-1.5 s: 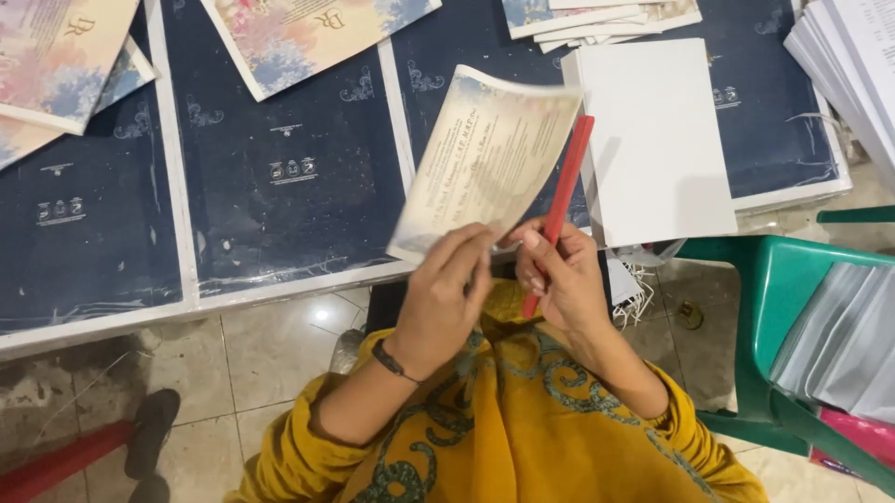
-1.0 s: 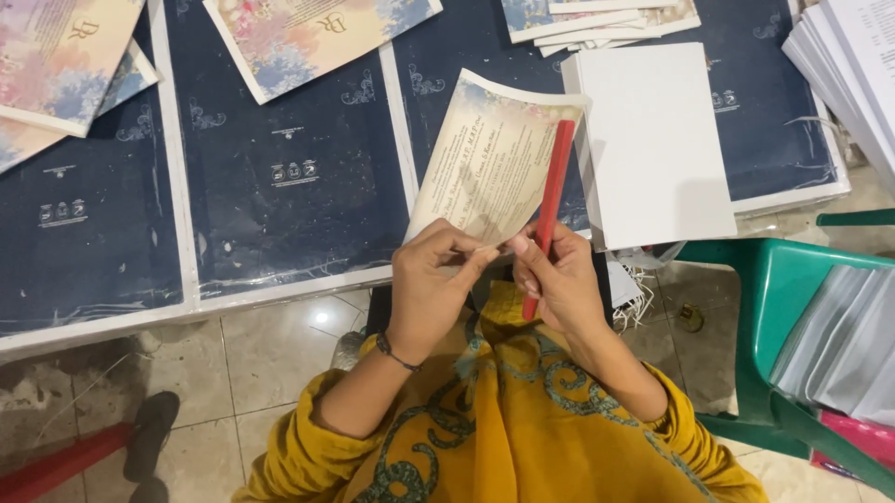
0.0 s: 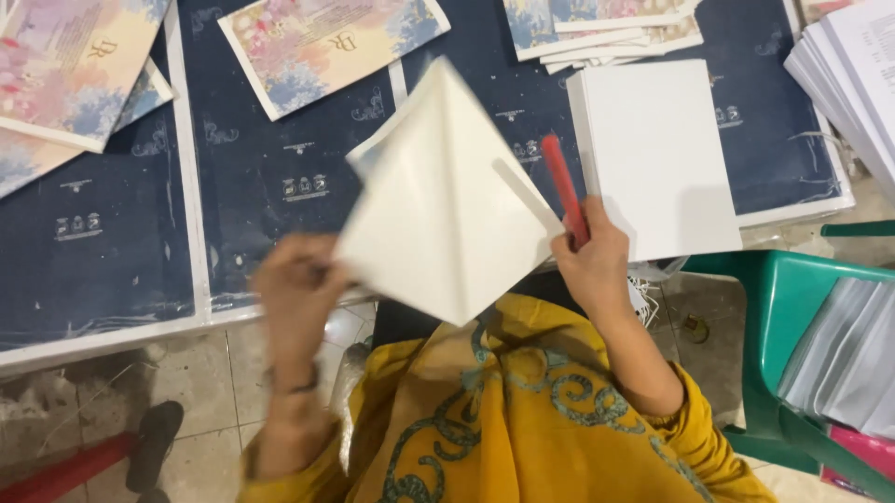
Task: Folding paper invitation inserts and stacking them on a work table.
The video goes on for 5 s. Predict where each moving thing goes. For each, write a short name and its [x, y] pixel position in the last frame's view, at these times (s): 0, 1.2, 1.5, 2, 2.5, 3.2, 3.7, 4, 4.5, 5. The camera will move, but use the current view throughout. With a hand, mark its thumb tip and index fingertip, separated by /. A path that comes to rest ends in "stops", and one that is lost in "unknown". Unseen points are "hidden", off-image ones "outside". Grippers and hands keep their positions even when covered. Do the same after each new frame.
red folding stick: [571, 203] [763, 214] [604, 182] [571, 183] [551, 180] [526, 175] [521, 222] [515, 205] [409, 108] [518, 143]
floral invitation card: [450, 196] [397, 192] [392, 195] [389, 192] [383, 195] [375, 193] [438, 179] [439, 181] [445, 188] [447, 181]
white insert sheet: [657, 159] [648, 130] [473, 173] [457, 174] [462, 180] [449, 180] hidden hidden hidden hidden
left hand: [351, 270]/[337, 256] [380, 264]/[387, 252] [421, 271]/[421, 255] [416, 282]/[413, 251] [411, 288]/[411, 254] [344, 308]/[335, 287] [489, 260]/[479, 208] [491, 274]/[487, 221] [507, 307]/[520, 278] [433, 279]/[429, 257]
right hand: [565, 238]/[572, 222] [707, 186]/[748, 181] [543, 210]/[565, 195] [522, 207]/[542, 197] [521, 219]/[543, 205] [503, 217]/[526, 206] [506, 260]/[515, 207] [519, 220]/[514, 198] [408, 154]/[377, 135] [516, 158]/[522, 145]

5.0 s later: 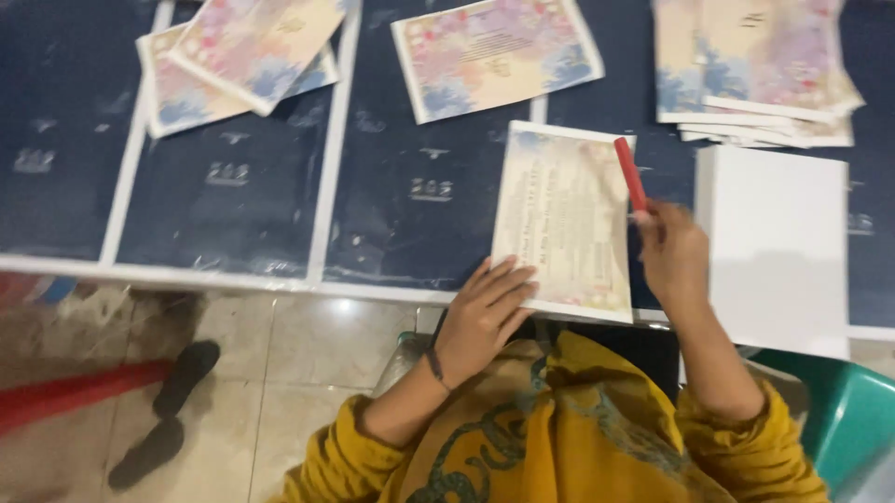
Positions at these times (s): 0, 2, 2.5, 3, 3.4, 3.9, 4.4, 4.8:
red folding stick: [638, 200] hidden hidden hidden [693, 317] [677, 315] [671, 262] [759, 256]
floral invitation card: [565, 221] [754, 98] stops
floral invitation card: [259, 39] [499, 224] [486, 224] [524, 226] [603, 231] [582, 226] [553, 218] [524, 231]
left hand: [533, 310]/[537, 289] [561, 317]/[561, 294] [570, 283]/[569, 277] [583, 285]/[588, 284] [627, 338]/[628, 327] [628, 333]/[623, 324] [408, 280]/[404, 270] [388, 298]/[385, 295]

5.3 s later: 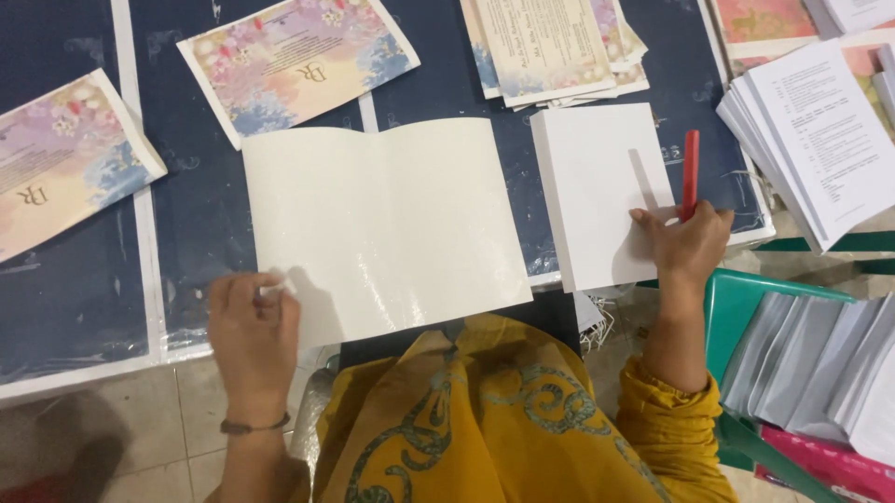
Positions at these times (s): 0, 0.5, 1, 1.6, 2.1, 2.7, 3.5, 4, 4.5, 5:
red folding stick: [689, 189] [739, 243] [554, 211] [544, 213] [526, 210] [519, 206] [496, 238] [379, 184] [474, 177] [579, 128]
floral invitation card: [387, 228] [380, 229] [363, 226] [370, 224] [374, 224] [422, 208] [421, 210] [420, 212] [420, 214] [474, 126]
white insert sheet: [611, 193] [644, 166] [450, 207] [446, 207] [448, 214] hidden hidden hidden hidden hidden
left hand: [285, 293]/[278, 281] [350, 286]/[360, 273] [406, 302]/[396, 281] [400, 300]/[397, 280] [407, 339]/[419, 330] [437, 271]/[444, 261] [471, 282]/[456, 230] [491, 344]/[504, 308] [414, 314]/[413, 289] [404, 269]/[391, 231]
right hand: [634, 209]/[684, 216] [694, 225]/[724, 234] [508, 237]/[526, 221] [502, 244]/[527, 226] [501, 246]/[520, 235] [499, 223]/[503, 234] [493, 261]/[493, 237] [349, 185]/[378, 187] [460, 210]/[475, 207] [545, 164]/[557, 151]

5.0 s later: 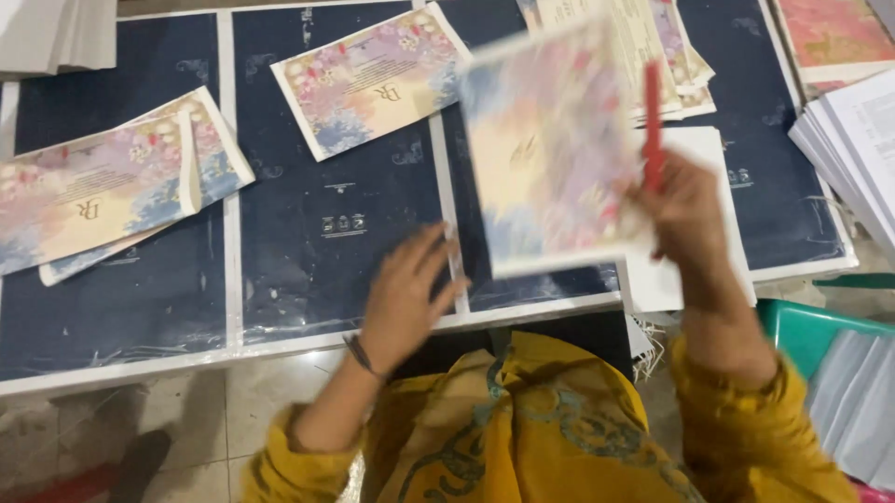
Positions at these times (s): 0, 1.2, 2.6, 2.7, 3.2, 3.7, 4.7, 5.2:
red folding stick: [653, 151] [579, 252] [596, 246] [675, 215] [753, 209] [808, 210] [688, 225] [590, 219]
floral invitation card: [548, 147] [595, 63] stops
floral invitation card: [375, 81] [488, 188] [425, 240] [422, 241] [426, 238] [421, 239] [442, 241] [416, 239]
white insert sheet: [676, 214] [676, 214] [676, 214] [676, 214] [656, 210] [700, 212] [565, 231] [502, 224]
left hand: [469, 282]/[458, 244] [436, 245]/[425, 210] [305, 345]/[297, 345] [307, 346]/[299, 346] [318, 301]/[299, 307] [316, 299]/[308, 303] [492, 314]/[478, 274] [451, 306]/[445, 288]
right hand: [617, 185]/[629, 172] [550, 261]/[555, 266] [588, 271]/[600, 267] [642, 240]/[666, 242] [692, 234]/[739, 241] [737, 239]/[787, 248] [628, 239]/[644, 237] [557, 237]/[573, 238]

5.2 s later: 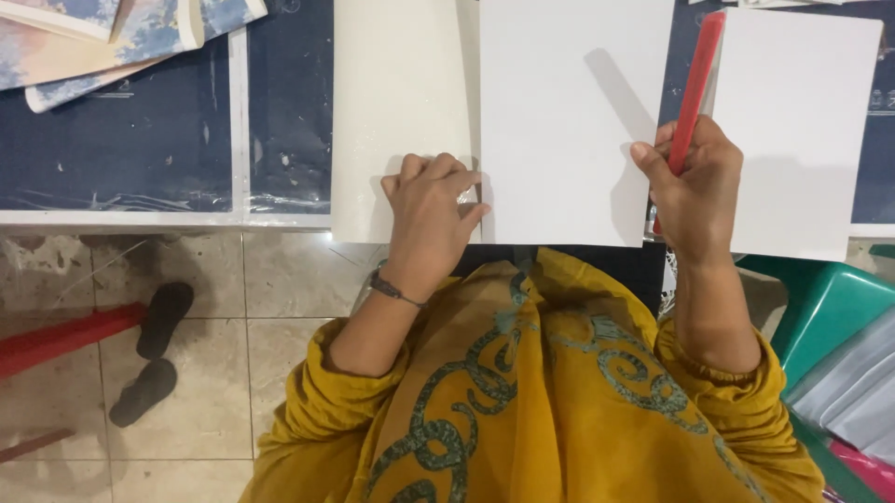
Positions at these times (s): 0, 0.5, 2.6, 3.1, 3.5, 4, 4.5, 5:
red folding stick: [685, 126] [668, 113] hidden hidden hidden [575, 112] [489, 93] [665, 123]
floral invitation card: [461, 119] [465, 110] [495, 138] [482, 130] [471, 123] [525, 95] [533, 104] [541, 109]
left hand: [487, 208]/[485, 186] [479, 209]/[478, 181] [573, 183]/[566, 136] unknown

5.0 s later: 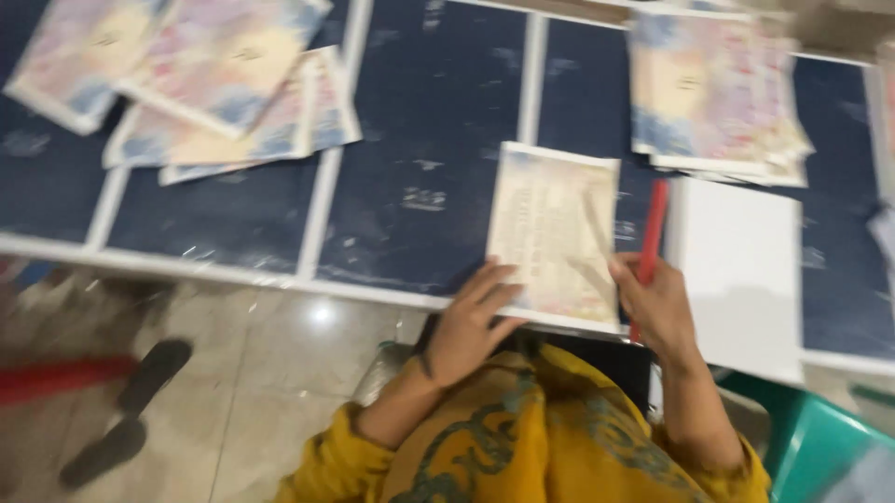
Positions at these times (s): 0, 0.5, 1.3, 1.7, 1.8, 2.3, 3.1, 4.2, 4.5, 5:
red folding stick: [649, 258] outside [647, 224] [629, 305] [619, 310] [603, 333] [623, 268] [851, 357] [691, 288] [654, 282]
floral invitation card: [554, 238] [775, 111] [718, 113] [718, 113] [718, 113] [718, 113] hidden hidden hidden hidden
floral invitation card: [210, 133] [210, 133] [211, 136] [468, 235] [538, 262] [548, 258] [518, 227] [514, 244] [494, 241] [487, 232]
white insert sheet: [738, 277] [738, 277] [738, 277] [738, 277] [738, 277] [738, 277] [738, 277] [778, 256] [597, 246] [570, 240]
left hand: [528, 321]/[526, 288] [365, 193]/[359, 172] [270, 154]/[283, 138] [361, 242]/[390, 241] [419, 282]/[451, 284] [560, 345]/[544, 333] [374, 258]/[369, 247] [441, 286]/[449, 274] [506, 312]/[509, 285] [489, 309]/[496, 293]
right hand: [615, 265]/[625, 257] [844, 115]/[860, 93] [633, 250]/[627, 242] [635, 297]/[585, 289] [630, 297]/[587, 290] [567, 330]/[569, 313] [605, 307]/[624, 282] [780, 325]/[818, 344] [633, 300]/[657, 291] [605, 293]/[628, 284]

